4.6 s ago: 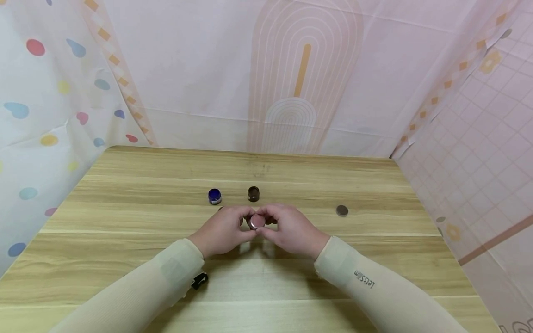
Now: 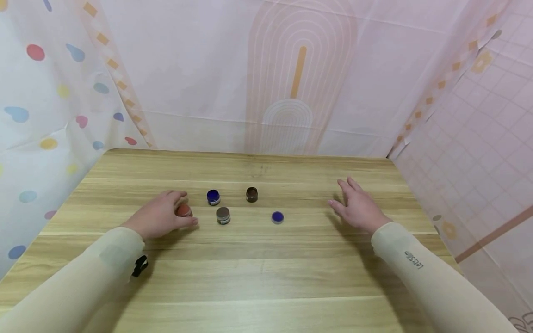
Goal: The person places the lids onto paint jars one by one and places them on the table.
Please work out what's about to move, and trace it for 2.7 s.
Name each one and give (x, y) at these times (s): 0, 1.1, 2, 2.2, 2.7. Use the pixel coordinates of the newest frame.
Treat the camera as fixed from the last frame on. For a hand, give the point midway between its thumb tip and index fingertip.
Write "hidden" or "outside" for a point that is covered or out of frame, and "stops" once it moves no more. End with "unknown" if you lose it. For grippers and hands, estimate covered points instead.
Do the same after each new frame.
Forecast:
left hand: (183, 207) (176, 194) unknown
right hand: (321, 190) (323, 204) (323, 211) stops

